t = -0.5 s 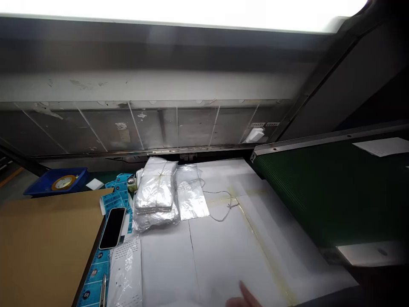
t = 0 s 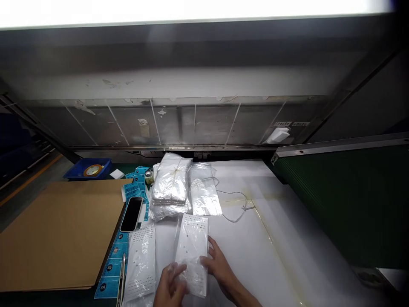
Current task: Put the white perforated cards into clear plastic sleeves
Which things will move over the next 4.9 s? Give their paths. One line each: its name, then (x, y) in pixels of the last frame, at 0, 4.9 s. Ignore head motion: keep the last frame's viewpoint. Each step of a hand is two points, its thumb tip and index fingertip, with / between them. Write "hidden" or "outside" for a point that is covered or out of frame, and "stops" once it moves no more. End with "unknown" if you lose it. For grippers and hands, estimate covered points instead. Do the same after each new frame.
sleeved pack of white cards: (192, 254) (176, 250)
left hand: (185, 275)/(177, 264) (212, 265)/(205, 251)
right hand: (203, 258)/(205, 236) (231, 263)/(230, 244)

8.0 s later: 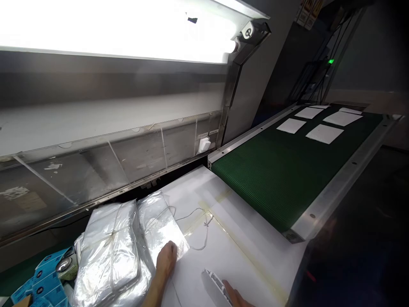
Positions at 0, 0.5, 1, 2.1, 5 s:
stack of white perforated cards: hidden hidden hidden (181, 305) outside
clear plastic sleeve: (162, 227) (163, 226) (163, 228) (161, 267) outside
left hand: (175, 245)/(175, 252) (178, 245)/(178, 252) (173, 244)/(175, 250) outside outside

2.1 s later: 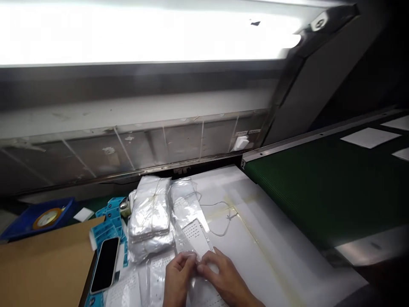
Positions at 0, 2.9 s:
stack of white perforated cards: (202, 254) outside
clear plastic sleeve: (190, 225) (205, 262)
left hand: (193, 254)/(195, 257) outside/(193, 292)
right hand: (201, 264)/(203, 271) outside/(238, 297)

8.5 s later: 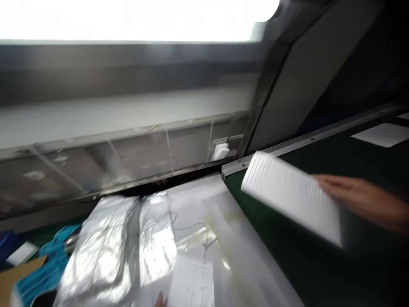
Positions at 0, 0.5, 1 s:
single white perforated card: (291, 198) outside outside
right hand: (310, 184)/(296, 179) outside outside

